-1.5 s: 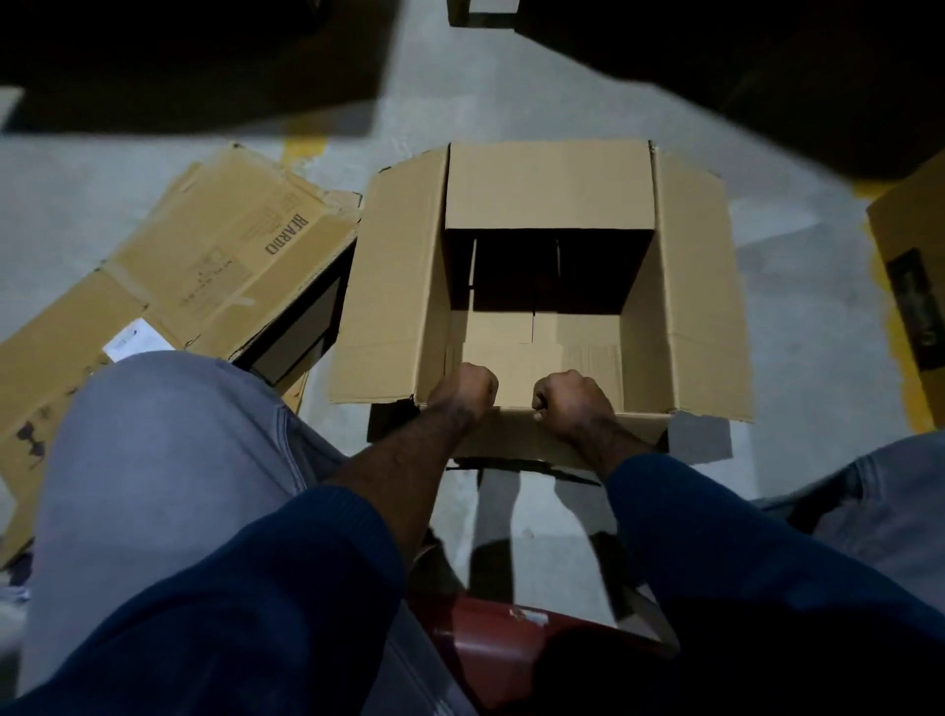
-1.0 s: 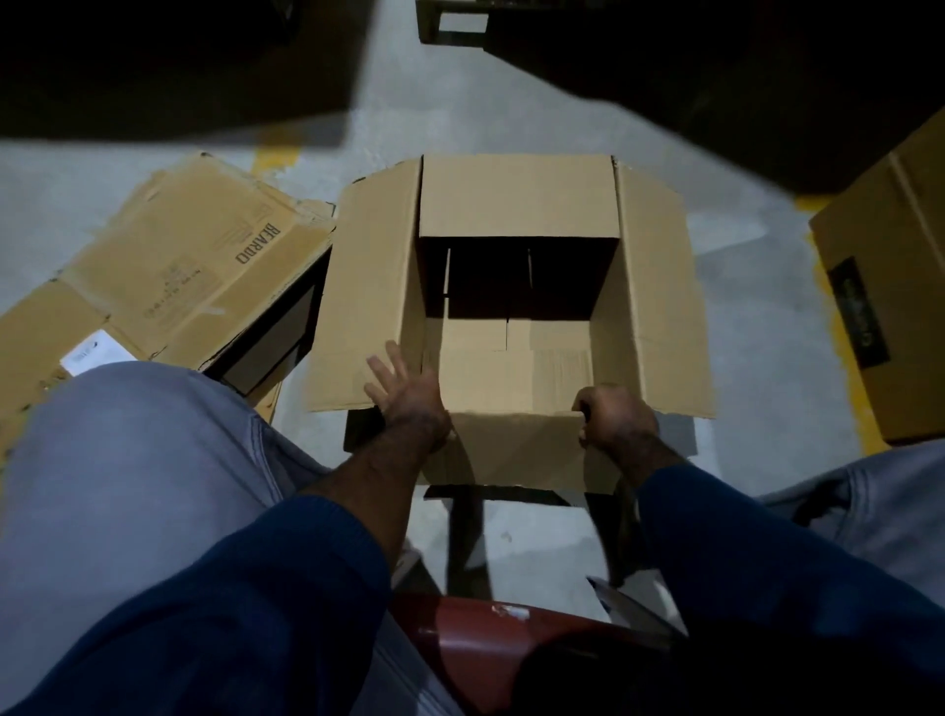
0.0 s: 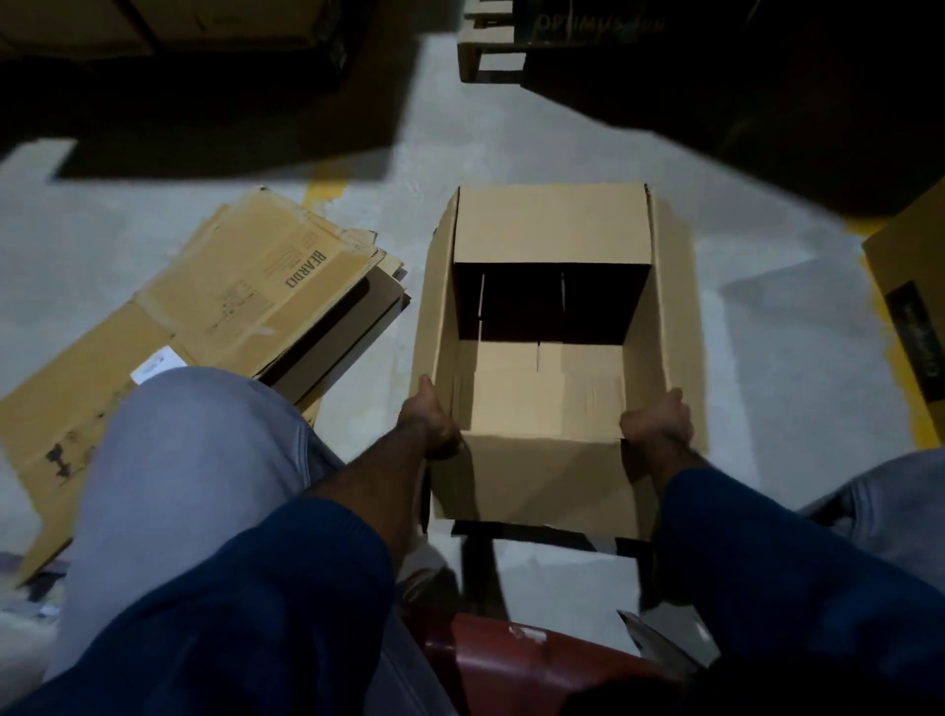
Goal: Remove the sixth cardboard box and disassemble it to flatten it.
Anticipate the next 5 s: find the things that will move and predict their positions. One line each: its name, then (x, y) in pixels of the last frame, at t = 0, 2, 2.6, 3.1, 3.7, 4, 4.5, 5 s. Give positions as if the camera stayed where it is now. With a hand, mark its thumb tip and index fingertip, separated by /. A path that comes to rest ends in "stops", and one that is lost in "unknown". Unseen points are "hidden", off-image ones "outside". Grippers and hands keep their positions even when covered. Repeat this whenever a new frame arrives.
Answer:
brown AGARO cardboard box: (549, 357) (545, 424) (541, 386) stops
left hand: (456, 430)/(424, 384) (496, 387)/(488, 371) (493, 266)/(501, 205) (499, 257)/(497, 254) (464, 267)/(466, 255) (465, 263)/(465, 256) (518, 259)/(523, 256) (533, 255)/(535, 255)
right hand: (632, 422)/(674, 396) (581, 373)/(601, 356) (545, 253)/(547, 204) (560, 263)/(552, 256) (619, 259)/(613, 252) (618, 257)/(616, 250) (566, 260)/(560, 254) (554, 257)/(545, 253)

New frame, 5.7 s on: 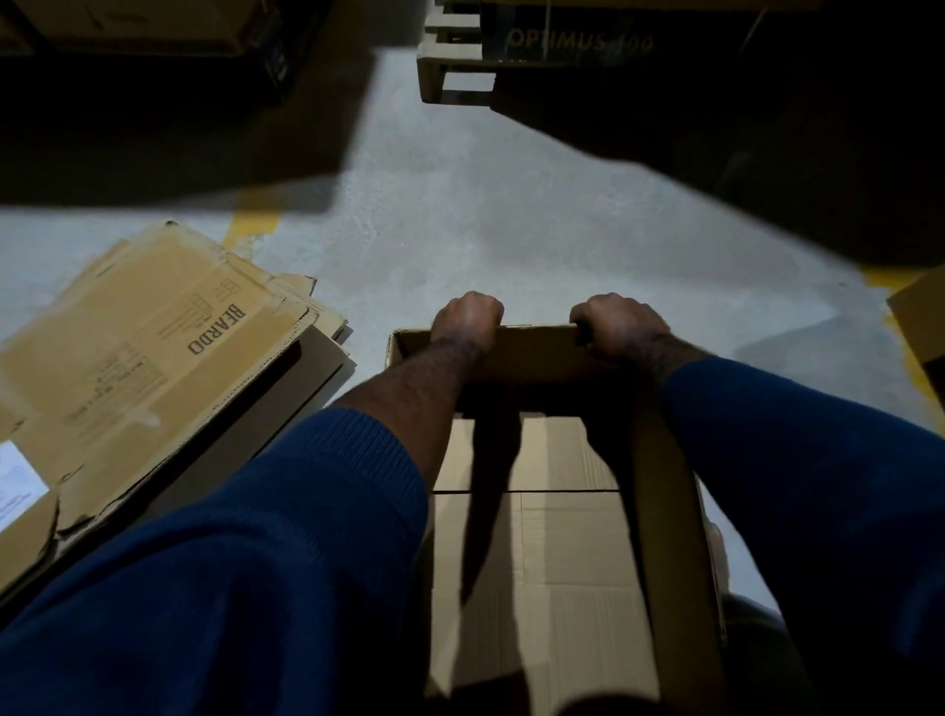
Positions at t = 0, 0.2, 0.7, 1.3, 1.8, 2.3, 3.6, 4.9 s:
brown AGARO cardboard box: (539, 520) (537, 518) (536, 520) (530, 520) (537, 583) (577, 622) (424, 442) (388, 358)
left hand: (480, 328)/(489, 325) (484, 339)/(490, 331) (437, 335)/(445, 321) (421, 333)/(434, 329) (389, 569)/(353, 508) (451, 537)/(420, 568) (132, 434)/(185, 464) (81, 422)/(164, 418)
right hand: (585, 339)/(580, 331) (586, 339)/(580, 329) (614, 332)/(596, 322) (630, 334)/(618, 323) (535, 492)/(528, 457) (448, 557)/(446, 562) (351, 476)/(366, 386) (409, 242)/(416, 246)

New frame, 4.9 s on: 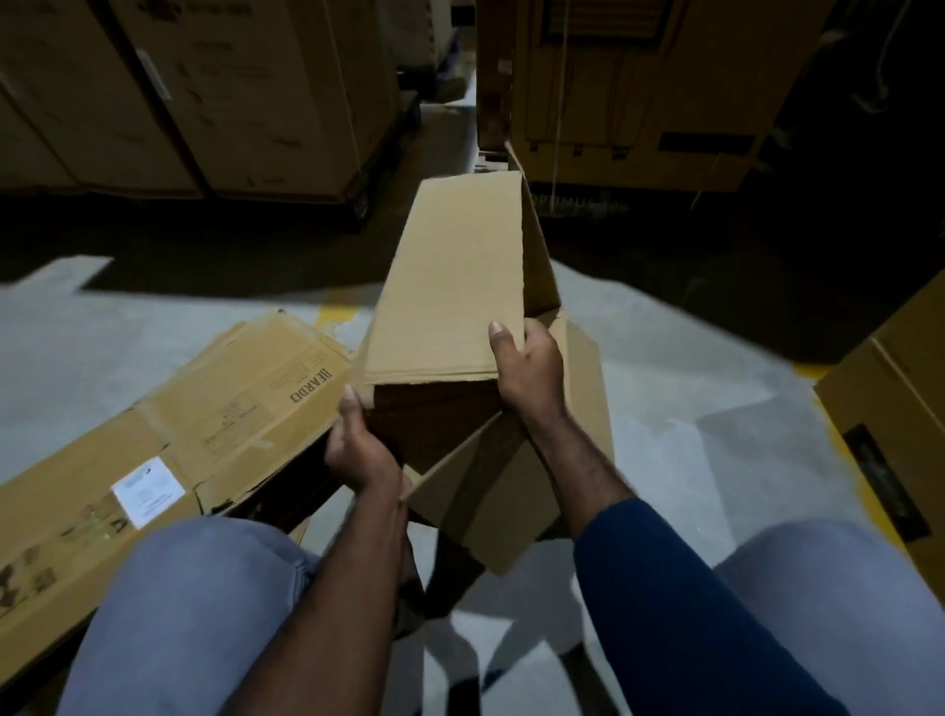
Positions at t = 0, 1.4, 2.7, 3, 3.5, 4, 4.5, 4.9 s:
brown AGARO cardboard box: (480, 369) (527, 411) (539, 431) (544, 434) (549, 422) (556, 444) (556, 443) (542, 446)
left hand: (350, 389)/(366, 398) (481, 433)/(454, 415) (508, 460)/(504, 454) (469, 448)/(450, 444) (489, 379)/(473, 382) (475, 402)/(465, 414) (479, 376)/(480, 378) (503, 402)/(491, 401)
right hand: (497, 321)/(497, 323) (542, 490)/(584, 437) (523, 478)/(535, 448) (516, 484)/(529, 448) (497, 449)/(500, 431) (487, 454)/(491, 458) (509, 448)/(506, 441) (518, 446)/(544, 419)

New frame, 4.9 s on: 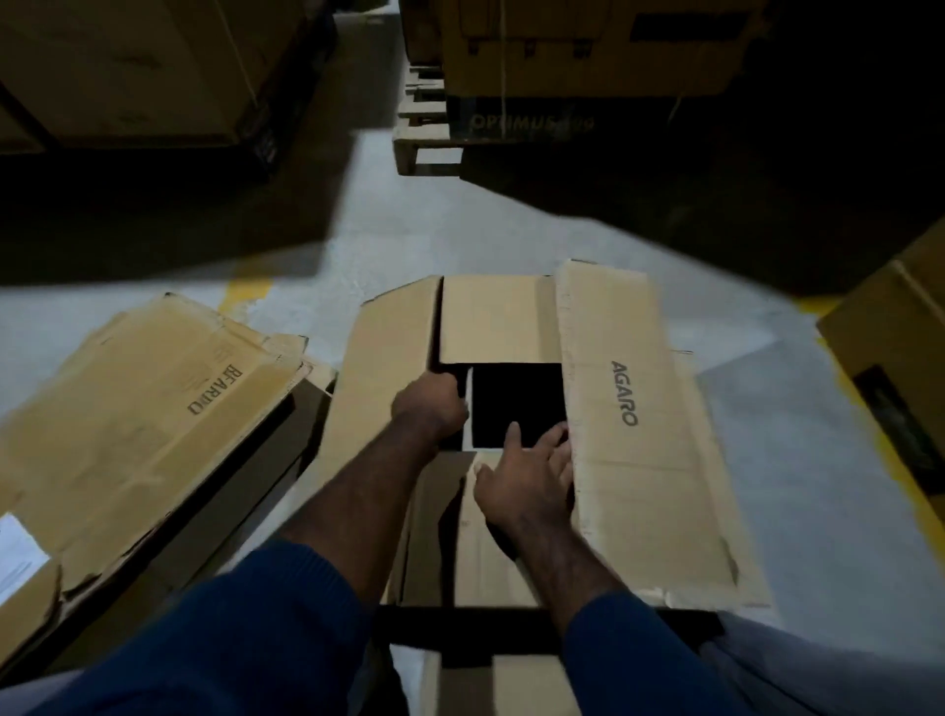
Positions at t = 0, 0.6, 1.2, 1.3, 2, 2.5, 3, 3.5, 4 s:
brown AGARO cardboard box: (517, 458) (547, 471) (547, 458) (547, 459) (553, 457) (552, 454) (548, 457) (550, 491) (569, 582)
left hand: (460, 402)/(444, 400) (446, 444)/(421, 397) (446, 425)/(420, 395) (447, 410)/(422, 383) (450, 390)/(433, 345) (452, 389)/(432, 343) (463, 393)/(461, 366) (470, 437)/(464, 410) (459, 557)/(456, 542)
right hand: (483, 465)/(516, 420) (689, 449)/(699, 440) (669, 377)/(688, 381) (665, 381)/(680, 384) (659, 316)/(672, 318) (656, 328)/(675, 348) (658, 345)/(680, 365) (541, 456)/(563, 453) (587, 690)/outside

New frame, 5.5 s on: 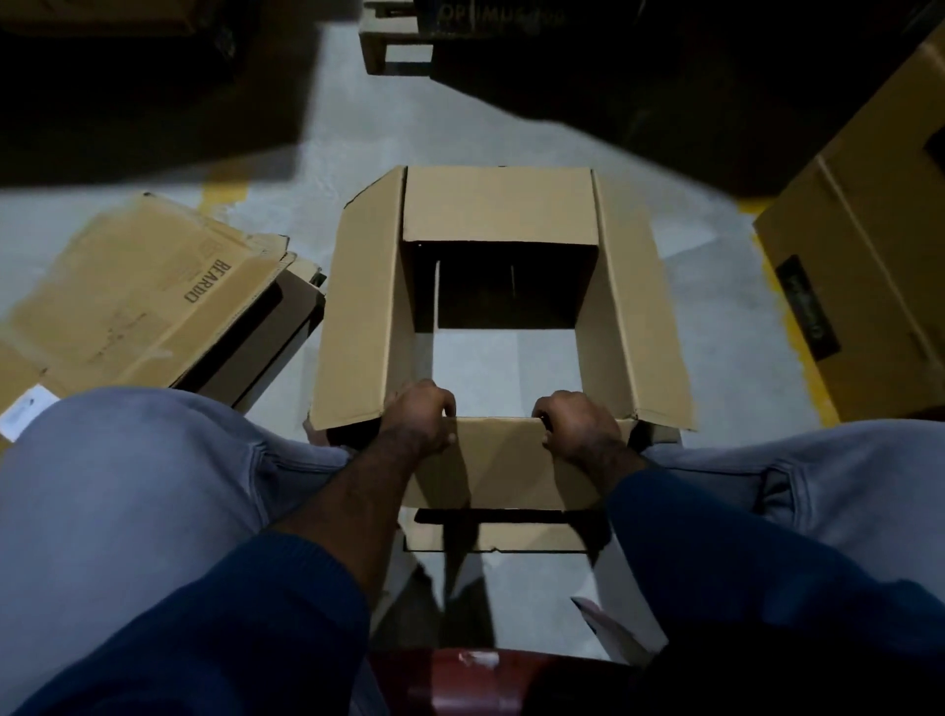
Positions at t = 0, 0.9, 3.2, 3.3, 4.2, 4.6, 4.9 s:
brown AGARO cardboard box: (499, 354) (506, 355) (482, 406) (486, 407) (475, 358) (478, 307) (480, 326)
left hand: (450, 435)/(450, 416) (463, 405)/(393, 348) (376, 417)/(367, 414) (375, 428)/(365, 423) (428, 328)/(424, 297) (418, 209)/(426, 173) (416, 220)/(426, 196)
right hand: (545, 434)/(536, 419) (551, 401)/(560, 385) unknown

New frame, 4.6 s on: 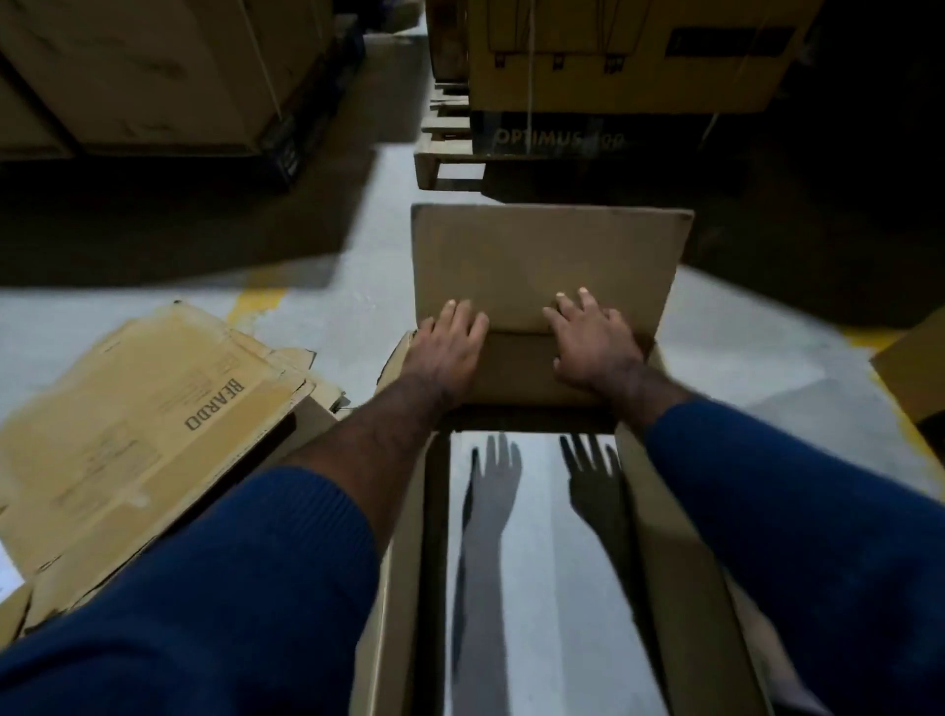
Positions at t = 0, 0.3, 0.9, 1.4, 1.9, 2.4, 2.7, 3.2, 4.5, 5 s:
brown AGARO cardboard box: (539, 487) (537, 502) (539, 500) (534, 505) (535, 504) (541, 506) (541, 506) (543, 573) (555, 683) (553, 693)
left hand: (466, 352)/(479, 309) (461, 355)/(474, 328) (465, 343)/(469, 336) (423, 346)/(430, 333) (451, 345)/(457, 329) (498, 337)/(506, 338) (498, 339)/(504, 334) (536, 481)/(542, 446) outside outside/(607, 690)
right hand: (557, 358)/(547, 301) (575, 347)/(560, 336) (576, 355)/(560, 341) (628, 353)/(618, 337) (614, 351)/(604, 341) (566, 353)/(555, 345) (565, 356)/(555, 340) (564, 474)/(554, 430) unknown

